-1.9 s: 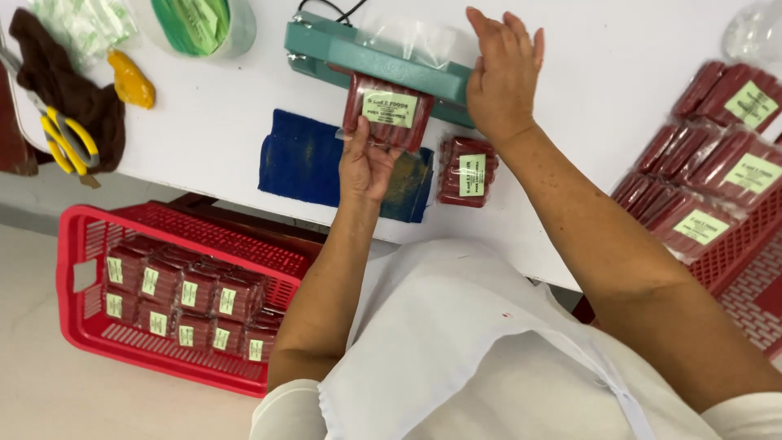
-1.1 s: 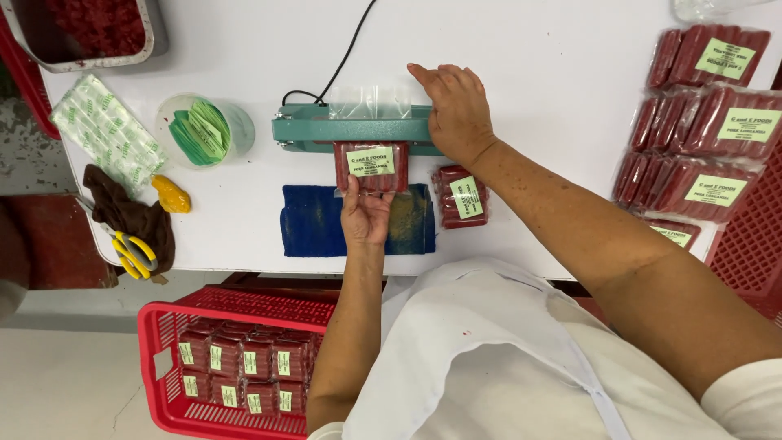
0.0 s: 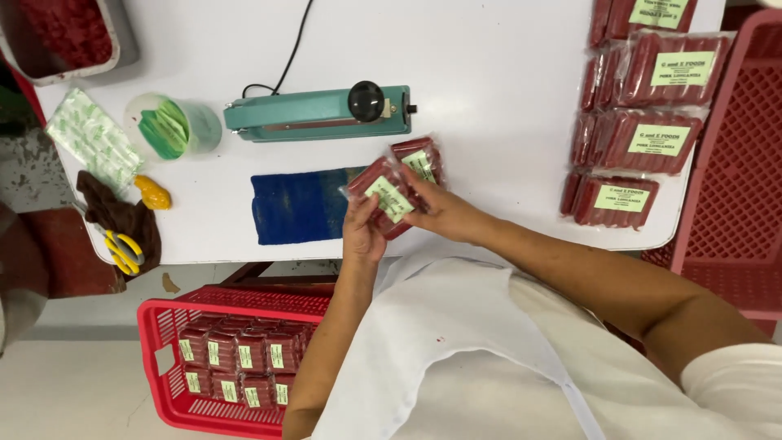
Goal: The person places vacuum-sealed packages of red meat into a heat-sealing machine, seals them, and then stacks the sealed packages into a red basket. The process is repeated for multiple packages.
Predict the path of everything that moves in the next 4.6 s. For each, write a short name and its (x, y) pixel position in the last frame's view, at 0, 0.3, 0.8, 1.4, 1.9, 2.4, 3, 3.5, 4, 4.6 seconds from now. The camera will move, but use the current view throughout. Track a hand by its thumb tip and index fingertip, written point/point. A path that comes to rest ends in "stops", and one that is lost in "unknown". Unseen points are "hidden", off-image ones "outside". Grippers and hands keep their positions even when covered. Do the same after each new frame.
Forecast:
labelled pack of red sausages: (386, 198) (421, 176) stops
labelled pack of red sausages: (654, 12) (654, 12) (666, 10) (458, 196) (380, 201) (327, 148) (329, 150) (331, 151) (331, 150) (345, 205)
left hand: (379, 190)/(372, 177) (417, 170)/(404, 163) (401, 181)/(390, 178) (439, 152)/(470, 135) (364, 193)/(366, 184) (297, 160)/(306, 143) (298, 157)/(308, 141) (301, 157)/(311, 143) (301, 158)/(311, 142) (321, 202)/(323, 181)
right hand: (402, 218)/(399, 166) (589, 91)/(575, 79) (659, 29)/outside (466, 201)/(467, 126) (403, 152)/(399, 140) (304, 85)/(301, 46) (373, 92)/(334, 59) (374, 90)/(333, 57) (373, 91)/(332, 59) (346, 206)/(327, 160)

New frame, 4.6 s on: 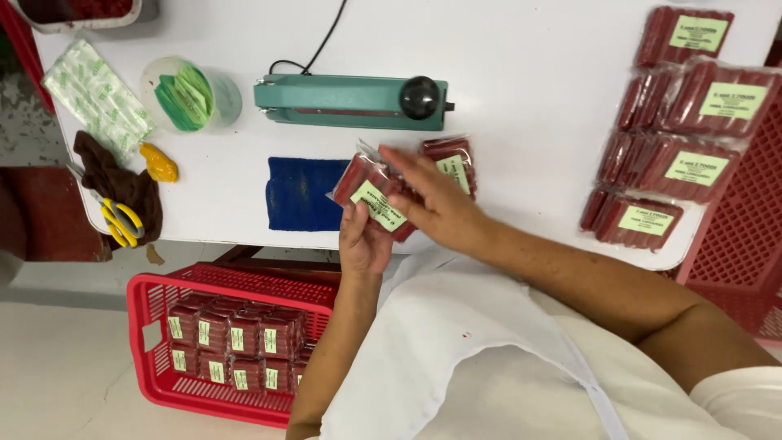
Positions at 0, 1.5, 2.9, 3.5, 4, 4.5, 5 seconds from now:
teal heat sealer arm with black knob: (348, 95) (348, 95) (331, 98) (340, 96) (338, 97) (337, 99) (349, 86)
labelled pack of red sausages: (375, 198) (444, 175) stops
labelled pack of red sausages: (688, 38) (659, 116) (344, 138) (341, 135) (343, 136) (340, 139) (365, 217)
left hand: (358, 194)/(360, 172) (553, 168)/(544, 117) (332, 147)/(325, 136) (330, 141)/(318, 126) (334, 144)/(320, 132) (330, 148)/(322, 135) (347, 215)/(343, 193)
right hand: (392, 202)/(379, 152) (660, 124)/(701, 129) (405, 76)/(370, 37) (415, 85)/(378, 39) (415, 87)/(376, 42) (416, 89)/(375, 49) (375, 235)/(372, 171)

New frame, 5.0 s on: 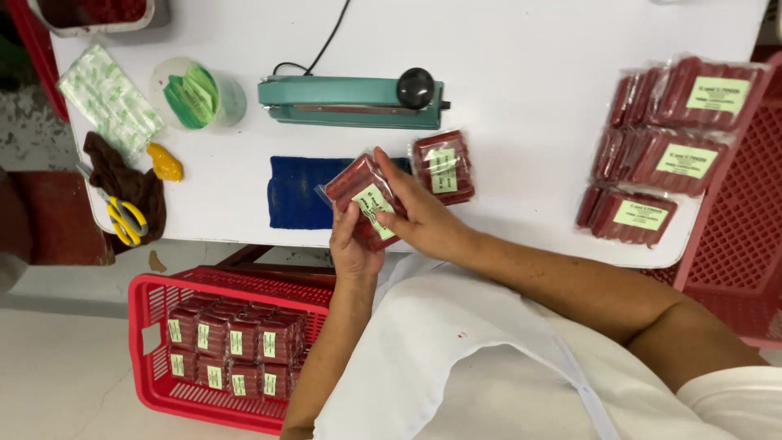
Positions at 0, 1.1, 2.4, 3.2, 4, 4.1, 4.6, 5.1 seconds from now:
labelled pack of red sausages: (365, 204) (453, 183) (243, 409) hidden hidden hidden hidden hidden
stack of red sausage packs: (442, 170) (450, 178) (252, 372) (117, 410) (299, 364) (302, 359) (303, 351) (309, 354)
left hand: (348, 202)/(344, 181) (450, 172)/(418, 162) (210, 429)/(198, 406) outside (279, 375)/(285, 371) (275, 371)/(289, 365) (296, 340)/(282, 336) (314, 361)/(287, 369)
right hand: (375, 218)/(372, 153) (448, 152)/(437, 160) (273, 336)/(256, 313) (170, 407)/(167, 390) (273, 384)/(282, 334) (274, 373)/(291, 330) (315, 343)/(313, 324) (321, 350)/(320, 330)

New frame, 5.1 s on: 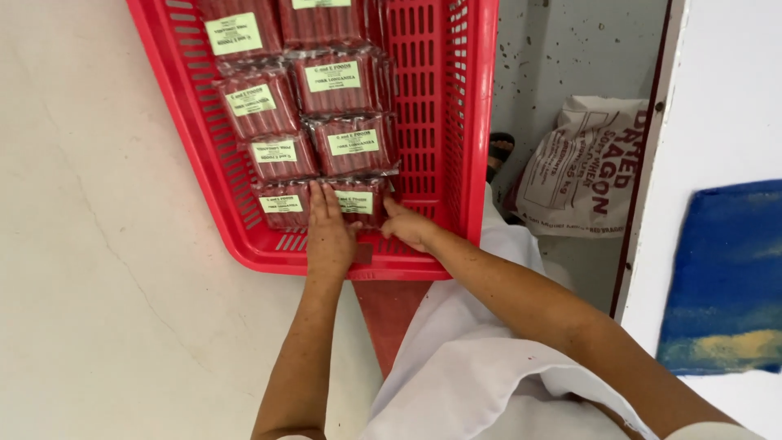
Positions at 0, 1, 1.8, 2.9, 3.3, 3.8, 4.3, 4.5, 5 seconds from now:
left hand: (360, 228)/(326, 186) (409, 221)/(407, 210) (408, 173)/(400, 140) outside (438, 213)/(432, 185) (420, 232)/(427, 207) (480, 268)/(467, 253) (584, 347)/(590, 318) outside
right hand: (381, 233)/(387, 198) (419, 284)/(401, 256) (422, 279)/(402, 252) (428, 276)/(407, 250) (468, 321)/(435, 285) (553, 347)/(540, 299) outside outside outside

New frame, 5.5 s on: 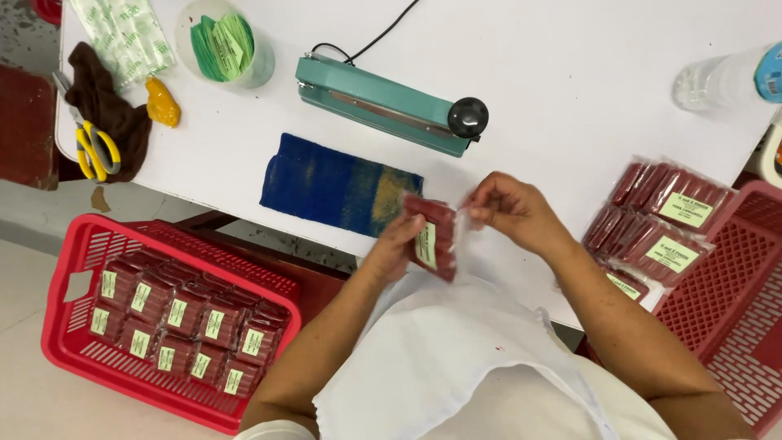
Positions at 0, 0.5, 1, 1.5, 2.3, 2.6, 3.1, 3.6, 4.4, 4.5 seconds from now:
labelled pack of red sausages: (429, 236) (389, 138) (372, 134) (372, 135) (371, 135) (373, 142) (461, 208) (465, 199) (455, 196) (455, 196)
labelled pack of red sausages: (688, 203) (688, 203) (688, 203) (688, 203) (688, 203) (688, 203) (688, 203) (680, 202) (432, 210) (420, 209)
left hand: (425, 216)/(440, 204) (375, 142)/(379, 129) (359, 137)/(361, 130) (360, 134)/(365, 128) (360, 135)/(364, 124) (371, 147)/(367, 126) (466, 196)/(460, 179) (463, 219)/(455, 184) (421, 199)/(425, 176) (414, 200)/(417, 188)
right hand: (465, 215)/(470, 205) (483, 59)/(498, 15) (462, 98)/(439, 52) (455, 99)/(435, 58) (458, 104)/(435, 60) (430, 87)/(433, 50) (481, 221)/(500, 177) (691, 212)/(694, 170) (499, 195)/(498, 181) (498, 147)/(506, 117)

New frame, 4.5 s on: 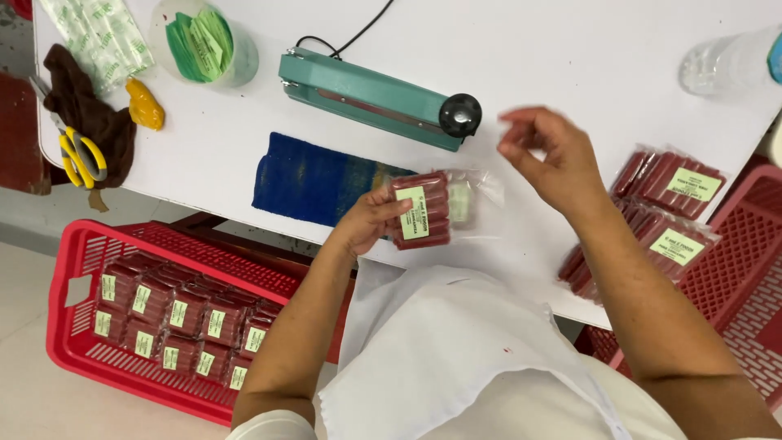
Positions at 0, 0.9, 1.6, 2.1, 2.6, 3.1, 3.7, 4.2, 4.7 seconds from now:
labelled pack of red sausages: (419, 210) (372, 136) (370, 134) (369, 138) (413, 217) (464, 202) (459, 192) stops
labelled pack of red sausages: (684, 185) (684, 185) (684, 185) (684, 185) (684, 185) (684, 185) (699, 187) (476, 246) (419, 172)
left hand: (413, 204)/(415, 190) (353, 140)/(353, 135) (353, 135)/(357, 131) (354, 139)/(360, 127) (403, 213)/(403, 186) (469, 191)/(460, 182) (530, 210)/(526, 177) (471, 207)/(495, 200) (403, 161)/(414, 149)
right hand: (499, 150)/(507, 118) (429, 97)/(421, 96) (434, 95)/(420, 87) (424, 102)/(417, 88) (429, 231)/(434, 182) (677, 206)/(653, 171) (695, 194)/(722, 184) (503, 214)/(510, 202) (495, 110)/(497, 83)

